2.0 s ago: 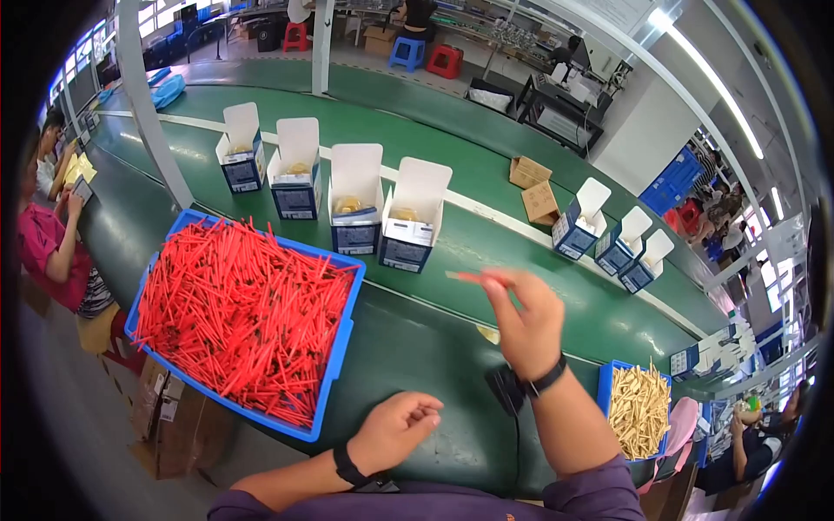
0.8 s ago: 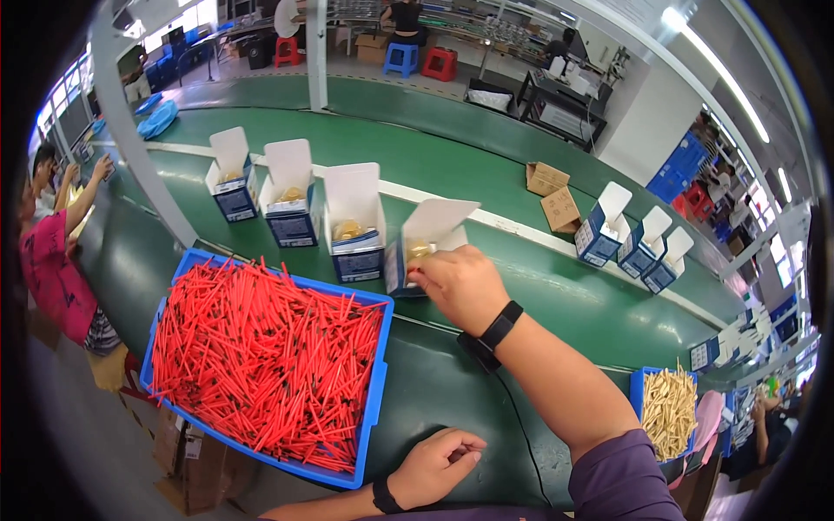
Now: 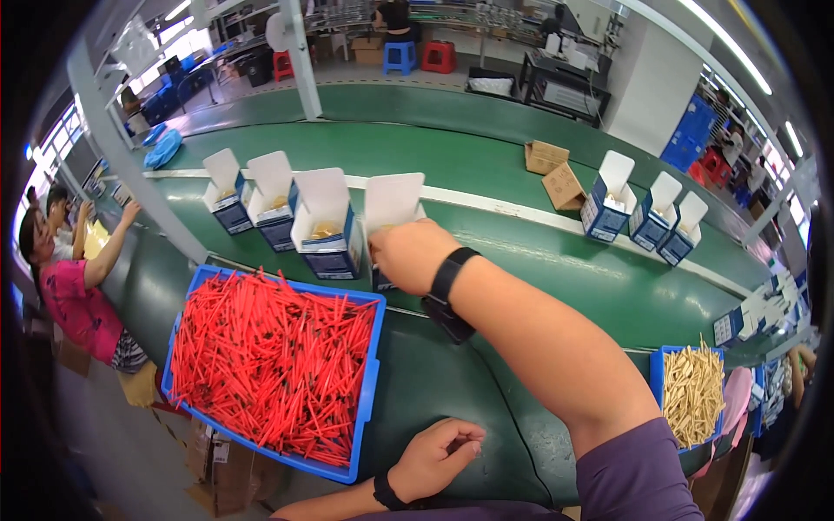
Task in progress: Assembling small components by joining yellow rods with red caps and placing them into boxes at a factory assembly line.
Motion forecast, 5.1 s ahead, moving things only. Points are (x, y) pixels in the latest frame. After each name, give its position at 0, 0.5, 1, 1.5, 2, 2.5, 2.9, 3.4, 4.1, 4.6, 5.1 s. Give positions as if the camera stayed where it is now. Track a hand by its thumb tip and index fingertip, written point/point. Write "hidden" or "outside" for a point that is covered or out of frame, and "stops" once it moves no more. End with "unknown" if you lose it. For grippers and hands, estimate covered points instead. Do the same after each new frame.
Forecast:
open blue and white box: (394, 232) (371, 241) stops
open blue and white box: (607, 202) (607, 202) (607, 202) (607, 202) (607, 202) (607, 202) (607, 202) (607, 186) (590, 184) (592, 186) (566, 217)
open blue and white box: (654, 215) (654, 215) (654, 215) (654, 215) (654, 215) (654, 215) (654, 215) (654, 215) (647, 209) (640, 207) (620, 249)
thin red brush: hidden hidden hidden hidden (502, 429) (532, 413) (551, 385) (607, 325) (596, 338) (593, 338) (618, 331)
small wooden spatula: hidden hidden hidden hidden hidden (694, 369) (547, 367) (615, 320) (603, 334) (600, 332) (627, 323)
left hand: (472, 446)/(477, 436) (444, 470)/(447, 449) (284, 390)/(280, 368) (256, 347)/(250, 347) (471, 439)/(470, 418) (508, 424)/(511, 410) (542, 386)/(544, 377) (624, 233)/(626, 204) (636, 224)/(629, 198) (639, 223)/(620, 196) (629, 258)/(604, 230)
right hand: (385, 261)/(384, 258) (435, 318)/(423, 287) (653, 387)/(662, 371) (692, 401)/(697, 397) (677, 396)/(682, 396) (689, 389)/(688, 390) (555, 388)/(547, 385) (608, 335)/(595, 334) (598, 349)/(587, 349) (595, 349)/(584, 350) (621, 337)/(609, 337)

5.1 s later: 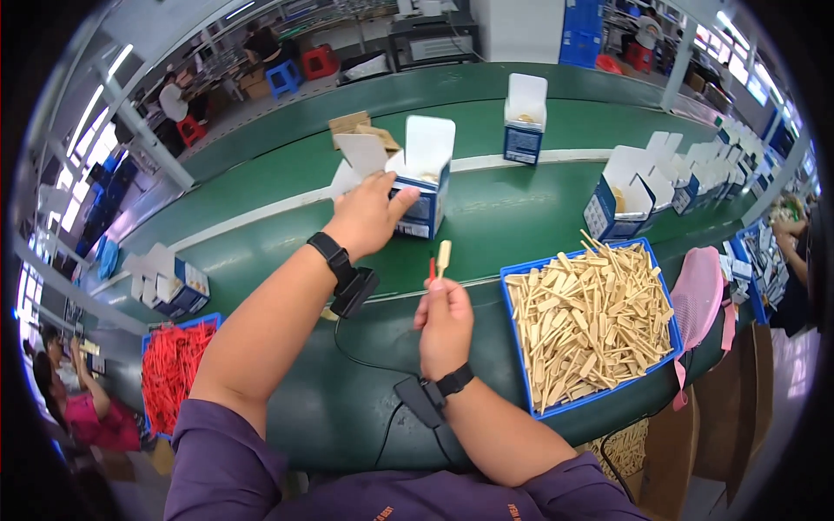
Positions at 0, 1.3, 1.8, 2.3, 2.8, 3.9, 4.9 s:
open blue and white box: (362, 180) (375, 223) (375, 223) (375, 223) (375, 223) (336, 259) (310, 250)
open blue and white box: (424, 182) (424, 219) stops
thin red brush: (431, 274) (341, 340) (331, 358) (323, 369) (317, 366) hidden hidden
small wooden spatula: (443, 260) (353, 322) (340, 345) (332, 354) (334, 354) hidden hidden
left hand: (412, 191)/(390, 174) (328, 361)/(342, 340) (321, 372)/(324, 367) (316, 381)/(316, 375) (311, 376)/(314, 368) (309, 381)/(306, 368) (310, 382)/(308, 373)
right hand: (436, 279)/(425, 282) (349, 347)/(341, 341) (334, 366)/(330, 365) (321, 361)/(319, 362) (311, 363)/(316, 358) (290, 267)/(300, 265) (274, 270)/(288, 271)

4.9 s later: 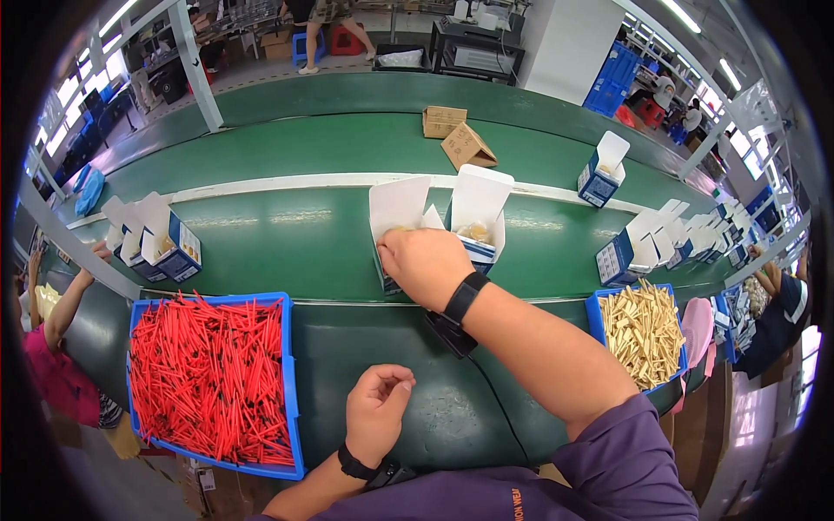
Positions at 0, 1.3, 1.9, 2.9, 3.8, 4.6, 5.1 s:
open blue and white box: (400, 234) (380, 231) (379, 249) (298, 234) stops
thin red brush: hidden hidden hidden hidden hidden (383, 392) (421, 391)
left hand: (406, 384)/(405, 374) (388, 408)/(385, 399) (387, 415)/(384, 405) (209, 393)/(203, 370) (189, 392)/(187, 392) (378, 410)/(384, 406) (410, 414)/(415, 407)
right hand: (384, 250)/(394, 254) (362, 246)/(367, 250) (365, 264)/(373, 259) (500, 326)/(503, 301) (624, 307)/(622, 308) (620, 316)/(620, 313) (631, 299)/(631, 290)

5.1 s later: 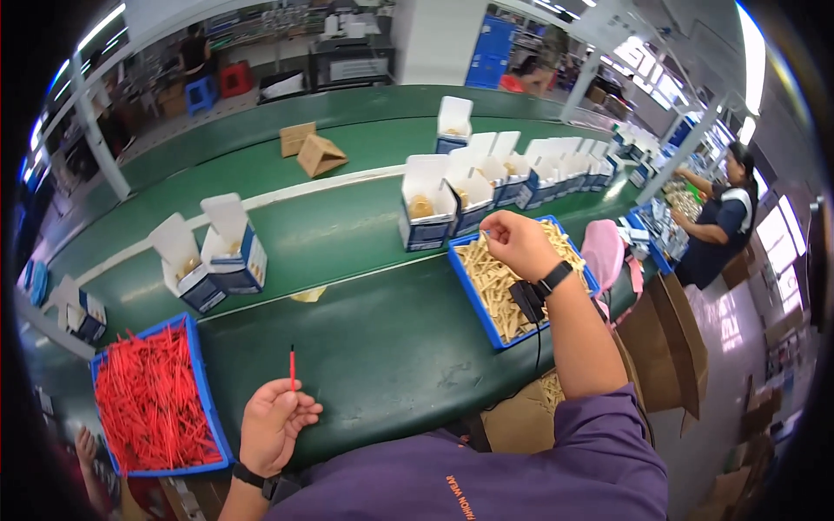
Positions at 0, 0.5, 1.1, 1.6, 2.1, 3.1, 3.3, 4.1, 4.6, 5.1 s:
open blue and white box: (235, 250) (235, 250) (235, 250) (232, 259) (222, 288) (221, 240) (219, 244) (154, 281) stops
thin red brush: (292, 369) (284, 363) (199, 252) (206, 267) hidden hidden hidden hidden hidden hidden
small wooden spatula: (486, 236) (288, 362) (199, 248) hidden hidden hidden hidden hidden hidden hidden
left hand: (287, 389)/(293, 384) (284, 385)/(288, 383) (285, 395)/(287, 382) (300, 394)/(304, 380) (289, 410)/(292, 397) (267, 428)/(270, 412) (242, 439)/(245, 420) (190, 458)/(182, 442) (176, 428)/(158, 403) (165, 413)/(156, 397)
right hand: (489, 241)/(486, 232) (287, 352)/(281, 343) (205, 245)/(211, 240) (203, 255)/(213, 256) (210, 313)/(211, 308) (212, 253)/(220, 248) (209, 251)/(218, 245) (290, 309)/(290, 290) (606, 273)/(623, 221) (519, 270)/(521, 258)

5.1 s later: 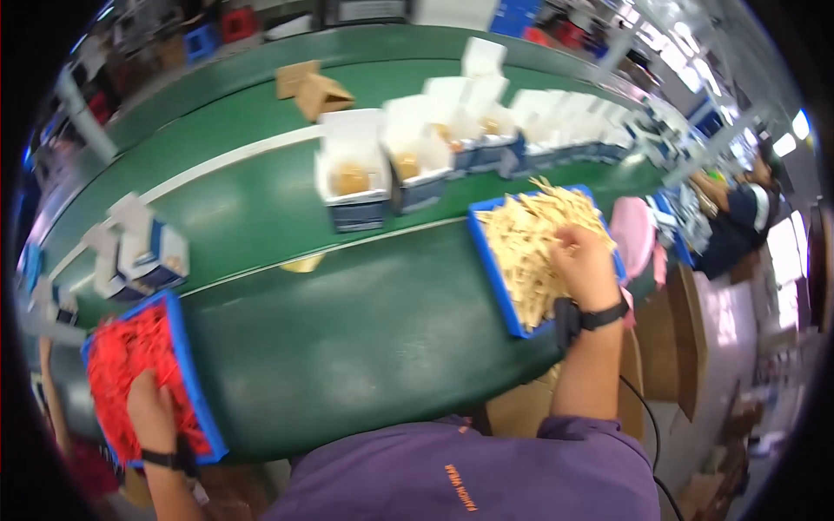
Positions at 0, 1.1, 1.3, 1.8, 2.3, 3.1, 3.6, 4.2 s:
thin red brush: hidden (301, 366) (304, 361) (332, 356) (340, 352) hidden hidden (282, 231)
small wooden spatula: hidden (333, 318) (300, 344) (328, 315) (329, 310) (317, 358) (321, 336) (281, 235)
left hand: (162, 386)/(152, 370) (284, 386)/(288, 388) (298, 371)/(301, 370) (320, 340)/(325, 335) (334, 349)/(329, 337) (296, 330)/(297, 328) (300, 342)/(292, 311) (284, 353)/(283, 327)
right hand: (563, 250)/(566, 237) (351, 319)/(341, 311) (308, 354)/(303, 346) (330, 327)/(327, 322) (328, 318)/(320, 316) (309, 353)/(305, 352) (311, 339)/(306, 340) (300, 233)/(300, 220)

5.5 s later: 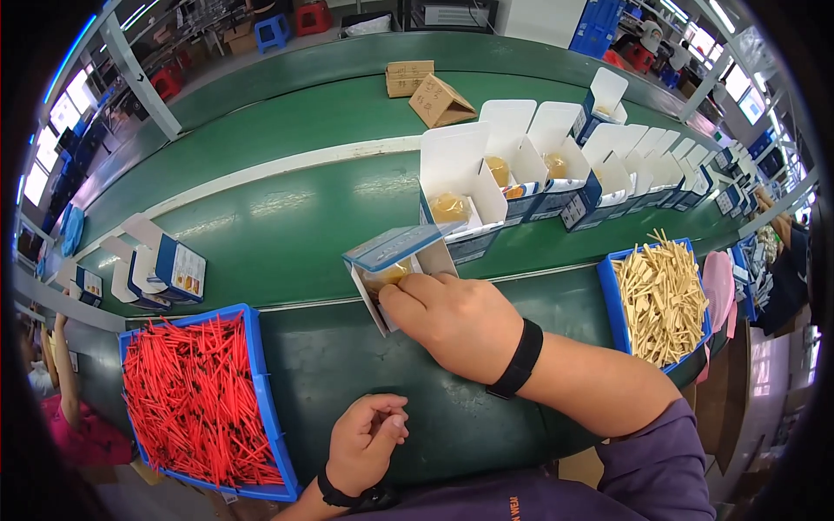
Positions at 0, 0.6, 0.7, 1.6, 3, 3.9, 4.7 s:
open blue and white box: (397, 271) (364, 228) (353, 231) (310, 234) stops
open blue and white box: (460, 199) (460, 199) (460, 199) (460, 199) (460, 199) (385, 205) (309, 216)
left hand: (396, 417)/(400, 401) (318, 451)/(311, 432) (261, 440)/(245, 421) (215, 431)/(212, 411) (383, 401)/(380, 387) (321, 443)/(307, 422) (178, 389)/(181, 392)
right hand: (413, 311)/(399, 293) (356, 260)/(351, 250) (378, 271)/(366, 249) (623, 306)/(631, 309) (408, 214)/(407, 203) (373, 232)/(384, 233) (621, 307)/(624, 299)

